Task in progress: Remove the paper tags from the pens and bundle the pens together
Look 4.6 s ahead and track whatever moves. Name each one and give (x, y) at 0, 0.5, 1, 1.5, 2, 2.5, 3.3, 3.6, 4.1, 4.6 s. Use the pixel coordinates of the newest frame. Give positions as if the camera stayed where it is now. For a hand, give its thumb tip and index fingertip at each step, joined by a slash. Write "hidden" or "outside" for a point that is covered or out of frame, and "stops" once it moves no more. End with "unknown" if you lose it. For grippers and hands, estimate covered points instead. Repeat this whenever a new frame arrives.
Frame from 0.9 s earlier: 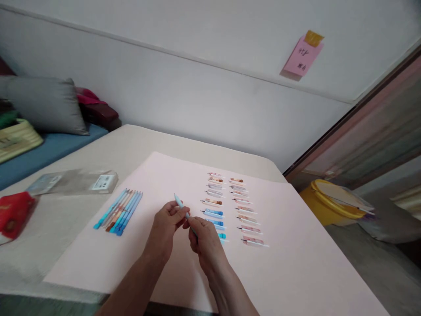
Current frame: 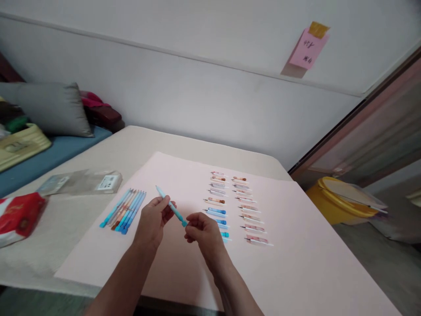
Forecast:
light blue pen with teal end: (172, 206) (171, 207) (147, 198) (146, 199) (140, 212) stops
left hand: (170, 196)/(170, 200) (174, 202)/(176, 201) (142, 210)/(142, 208) (136, 212)/(139, 214) (169, 215)/(167, 216) (182, 212)/(178, 217) (208, 230)/(207, 232) (191, 224)/(189, 221) (209, 250)/(209, 250) (206, 239)/(207, 239)
right hand: (187, 229)/(187, 220) (189, 224)/(188, 219) (196, 221)/(194, 219) (195, 220)/(193, 219) (205, 213)/(204, 213) (247, 210)/(245, 210) (223, 240)/(220, 240) (220, 245)/(218, 240) (228, 245)/(223, 242) (214, 250)/(212, 246)

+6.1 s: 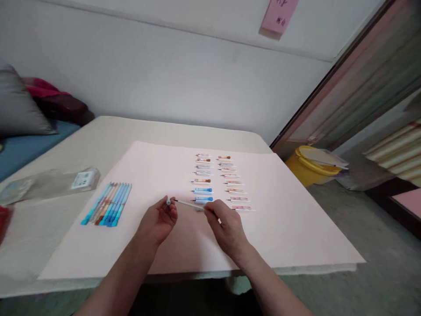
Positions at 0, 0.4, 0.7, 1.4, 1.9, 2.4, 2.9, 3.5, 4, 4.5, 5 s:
pale blue pen front barrel: (168, 202) (170, 202) (170, 200) (179, 205) (178, 204) (181, 208) (166, 199) (163, 199) (164, 198) (167, 198) (168, 197)
teal pen rear barrel: (204, 208) (204, 208) (204, 208) hidden hidden hidden (200, 210) (196, 208) (190, 208) stops
white pen refill: (190, 205) (188, 210) (187, 209) (192, 211) (193, 214) (195, 214) (182, 202) (180, 203) (178, 204) hidden hidden
left hand: (169, 198)/(172, 197) (169, 198)/(170, 198) (170, 196)/(170, 195) (184, 201)/(188, 205) (187, 203)/(190, 206) (184, 204)/(184, 206) (170, 198)/(169, 198) (170, 197)/(169, 198) (173, 195)/(173, 199) (175, 196)/(178, 199) (176, 196)/(178, 197)
right hand: (210, 210)/(204, 211) (205, 218)/(200, 222) (204, 218)/(199, 220) (202, 216)/(196, 217) (200, 212)/(200, 216) (199, 211)/(201, 213) (213, 212)/(208, 211) (206, 212)/(200, 209) (204, 212)/(199, 213) (204, 213)/(197, 213) (200, 214)/(196, 212)

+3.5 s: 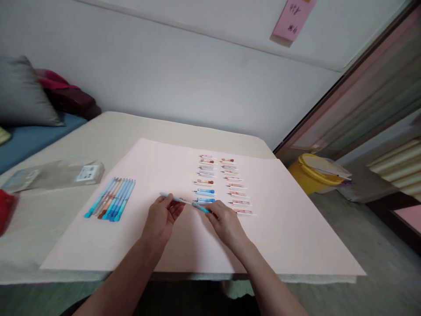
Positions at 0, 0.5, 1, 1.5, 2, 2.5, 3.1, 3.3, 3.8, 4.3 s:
teal pen rear barrel: (201, 208) (197, 208) (195, 207) (196, 208) (194, 208) stops
left hand: (174, 195)/(173, 196) (178, 193)/(177, 197) (180, 195)/(182, 198) (181, 194)/(183, 196) (181, 193)/(184, 195) (181, 194)/(179, 194) (179, 193)/(177, 193) (179, 195)/(177, 189) stops
right hand: (209, 213)/(203, 210) (208, 213)/(202, 213) (207, 213)/(201, 214) (204, 214)/(199, 212) (203, 214)/(200, 217) (202, 214)/(199, 219) stops

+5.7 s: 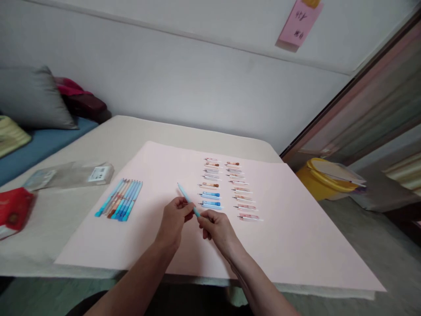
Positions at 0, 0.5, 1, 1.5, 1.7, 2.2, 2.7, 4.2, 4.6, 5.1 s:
pale blue pen front barrel: (183, 191) (143, 188) (143, 187) (142, 187) (144, 191) stops
teal pen rear barrel: (195, 212) hidden hidden hidden hidden (134, 213) stops
periwinkle pen front barrel: (210, 209) (210, 209) (210, 209) (210, 209) (210, 209) (210, 209) (209, 209) (178, 198) (179, 197) (187, 199)
white pen refill: (210, 205) (210, 205) (210, 205) (210, 205) (210, 205) (210, 205) (210, 205) (197, 204) (196, 206) (198, 209)
left hand: (195, 203)/(192, 203) (138, 201)/(140, 200) (137, 199)/(137, 199) (134, 200)/(135, 200) (134, 200)/(134, 201) (197, 204)/(195, 208) (200, 216)/(197, 215) (176, 196)/(179, 194) (177, 194)/(178, 195) (187, 197)/(187, 199)
right hand: (199, 218)/(199, 226) (194, 216)/(191, 217) (197, 212)/(194, 213) (214, 200)/(210, 204) (222, 197)/(219, 200) (222, 209)/(218, 209) (219, 213)/(216, 213) (217, 211)/(210, 210) (213, 215)/(204, 214) (209, 217)/(201, 215)

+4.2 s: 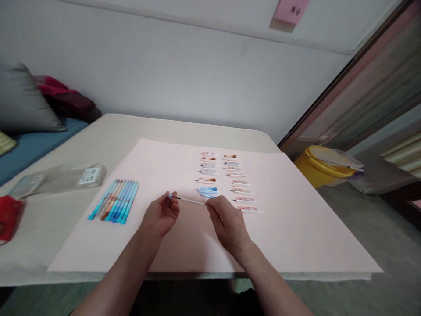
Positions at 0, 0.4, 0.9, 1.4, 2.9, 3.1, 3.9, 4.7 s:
periwinkle pen front barrel: (171, 196) (172, 195) (179, 197) (186, 202) (162, 193) (162, 193) (170, 193) (171, 193)
blue pen rear barrel: (208, 196) (208, 196) (208, 196) (208, 196) (197, 201) (196, 202) (192, 202) (192, 203)
white pen refill: (191, 201) (190, 203) (193, 206) (199, 210) (182, 197) (181, 197) hidden hidden
left hand: (170, 194)/(173, 192) (171, 192)/(172, 192) (181, 194)/(181, 196) (188, 199)/(188, 202) (164, 191)/(165, 192) (165, 190)/(165, 192) (174, 190)/(176, 194) (175, 190)/(177, 195)
right hand: (212, 207)/(204, 206) (207, 212)/(199, 210) (204, 213)/(196, 212) (202, 209)/(199, 213) (207, 206)/(202, 205) (206, 207)/(201, 206) (205, 208)/(200, 209) (206, 208)/(200, 211)

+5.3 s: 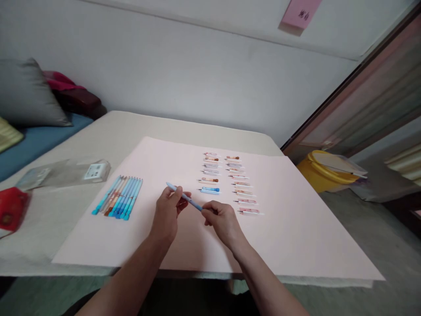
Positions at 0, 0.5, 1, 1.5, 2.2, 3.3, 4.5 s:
left hand: (181, 188)/(181, 192) (181, 190)/(180, 187) (179, 189)/(177, 187) (177, 187)/(176, 185) (179, 188)/(172, 181) (182, 189)/(182, 188) (184, 190)/(185, 193)
right hand: (206, 211)/(202, 214) (203, 212)/(200, 215) (203, 212)/(199, 215) (203, 212)/(199, 215) (202, 214)/(199, 216) (197, 213)/(196, 219) (195, 224)/(191, 207)

